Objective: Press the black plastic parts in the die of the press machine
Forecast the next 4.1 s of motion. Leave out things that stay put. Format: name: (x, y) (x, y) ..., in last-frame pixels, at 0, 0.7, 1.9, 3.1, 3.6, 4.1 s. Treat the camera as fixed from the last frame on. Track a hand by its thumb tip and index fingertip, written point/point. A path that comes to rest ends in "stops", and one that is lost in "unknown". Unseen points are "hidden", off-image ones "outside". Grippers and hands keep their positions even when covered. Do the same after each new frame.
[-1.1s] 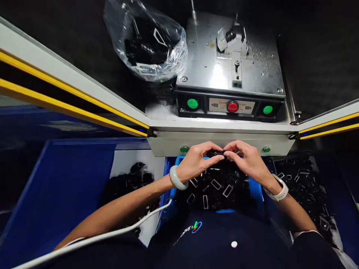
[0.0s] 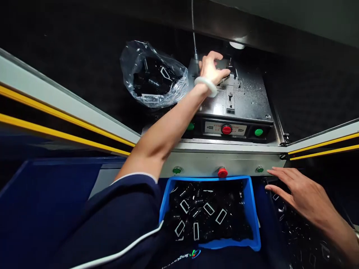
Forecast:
black plastic housing: hidden hidden hidden (226, 78) (230, 66) hidden
black plastic housing: hidden hidden hidden (215, 161) (211, 76) (226, 72)
right hand: (270, 185)/(270, 170) (263, 169)/(259, 168) (231, 198)/(237, 201) (224, 158)/(227, 160) (218, 62)/(230, 62) (272, 186)/(271, 171)

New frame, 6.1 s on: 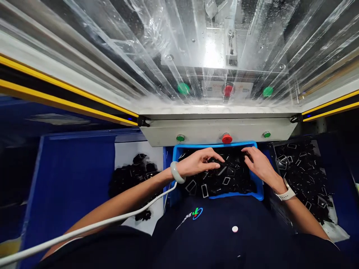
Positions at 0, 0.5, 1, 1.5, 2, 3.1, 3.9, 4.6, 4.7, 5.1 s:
black plastic housing: hidden (221, 142) (223, 124) (217, 86) (210, 78) (208, 65) hidden hidden hidden hidden
left hand: (220, 166)/(223, 163) (217, 140)/(219, 138) (226, 125)/(222, 120) (206, 70)/(204, 74) (196, 62)/(195, 66) (199, 46)/(193, 50) unknown
right hand: (246, 156)/(241, 152) (243, 143)/(246, 142) (228, 128)/(232, 129) (211, 52)/(217, 68) (202, 39)/(206, 47) (218, 17)/(219, 13) (283, 142)/(281, 130) (269, 133)/(266, 133) (264, 136)/(262, 135) (239, 154)/(237, 153)

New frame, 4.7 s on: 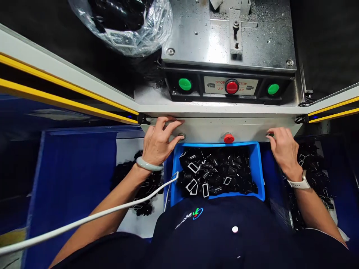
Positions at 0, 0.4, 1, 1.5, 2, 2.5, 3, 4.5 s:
black plastic housing: hidden hidden hidden (213, 152) (231, 135) (199, 44) (183, 2) outside
left hand: (185, 135)/(185, 126) (210, 159)/(217, 166) (212, 166)/(217, 163) (213, 158)/(217, 150) (228, 137)/(231, 130) (215, 64)/(206, 59) (214, 38)/(205, 26) (223, 4)/outside
right hand: (267, 137)/(265, 136) (241, 154)/(238, 153) (240, 155)/(239, 155) (248, 149)/(248, 146) (238, 135)/(241, 134) (241, 16)/(244, 21) (201, 17)/(213, 26) (291, 136)/(296, 122)

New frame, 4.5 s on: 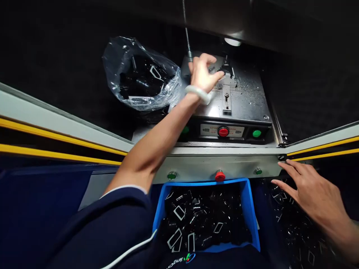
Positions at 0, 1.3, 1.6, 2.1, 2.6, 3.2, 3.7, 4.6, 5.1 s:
black plastic housing: (224, 69) hidden hidden hidden (222, 78) hidden hidden hidden hidden
black plastic housing: hidden hidden hidden (214, 192) (215, 203) (208, 89) (224, 64) hidden hidden
left hand: (217, 83)/(214, 71) (212, 220)/(216, 218) (214, 219)/(217, 220) (214, 185)/(214, 189) (224, 189)/(222, 197) (208, 85)/(203, 88) (226, 69)/(221, 60) (174, 174)/(174, 164) (187, 212)/(200, 206)
right hand: (274, 177)/(277, 163) (236, 198)/(230, 198) (234, 199)/(227, 197) (240, 193)/(233, 192) (229, 202)/(215, 202) (216, 60)/(234, 63) (277, 180)/(278, 164) (260, 171)/(256, 170) (220, 200)/(219, 196)

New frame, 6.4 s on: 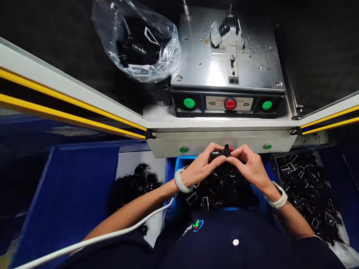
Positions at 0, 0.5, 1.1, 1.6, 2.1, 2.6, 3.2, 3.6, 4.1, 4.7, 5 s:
black plastic housing: (222, 153) (210, 54) (229, 24) hidden hidden hidden hidden hidden (225, 16) (272, 94) hidden
black plastic housing: hidden hidden hidden hidden hidden hidden (219, 156) (224, 146) (221, 95) (226, 25) (229, 24)
left hand: (226, 153)/(224, 152) (206, 45)/(205, 48) (225, 33)/(220, 17) (186, 149)/(186, 139) (197, 166)/(198, 169) (195, 171)/(204, 173) (217, 152)/(222, 152) (219, 140)/(224, 140) (221, 92)/(219, 91) (229, 8)/(223, 13) (207, 75)/(207, 70)
right hand: (226, 158)/(232, 158) (217, 14)/(239, 13) (288, 156)/(289, 141) (269, 146)/(268, 145) (240, 164)/(237, 164) (229, 169)/(225, 171) (236, 159)/(239, 159) (230, 150)/(234, 151) (233, 91)/(239, 92) (262, 108)/(268, 93) (268, 152)/(266, 143)

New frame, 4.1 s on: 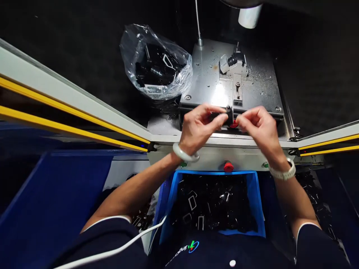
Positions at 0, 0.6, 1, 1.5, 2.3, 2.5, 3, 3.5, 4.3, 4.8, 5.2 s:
black plastic housing: (236, 58) (274, 123) hidden hidden hidden hidden hidden hidden hidden hidden hidden
black plastic housing: (226, 116) (233, 55) (237, 59) (237, 59) (237, 59) (237, 59) (237, 59) (237, 59) (240, 50) hidden hidden
black plastic housing: hidden hidden hidden hidden hidden (223, 190) (222, 179) (223, 173) (218, 59) hidden hidden
left hand: (227, 115)/(225, 113) (237, 45)/(231, 48) (214, 98)/(215, 94) (184, 161)/(184, 152) (213, 196)/(219, 191) (216, 196)/(215, 186) (224, 189)/(220, 171) (227, 185)/(224, 165) (212, 52)/(214, 57) unknown
right hand: (238, 114)/(243, 115) (264, 131)/(269, 118) (268, 171)/(266, 162) (270, 163)/(265, 162) (240, 193)/(239, 190) (246, 184)/(241, 181) (236, 189)/(225, 181) (233, 183)/(224, 178) (226, 45)/(243, 50) (288, 181)/(287, 164) (267, 164)/(265, 162)

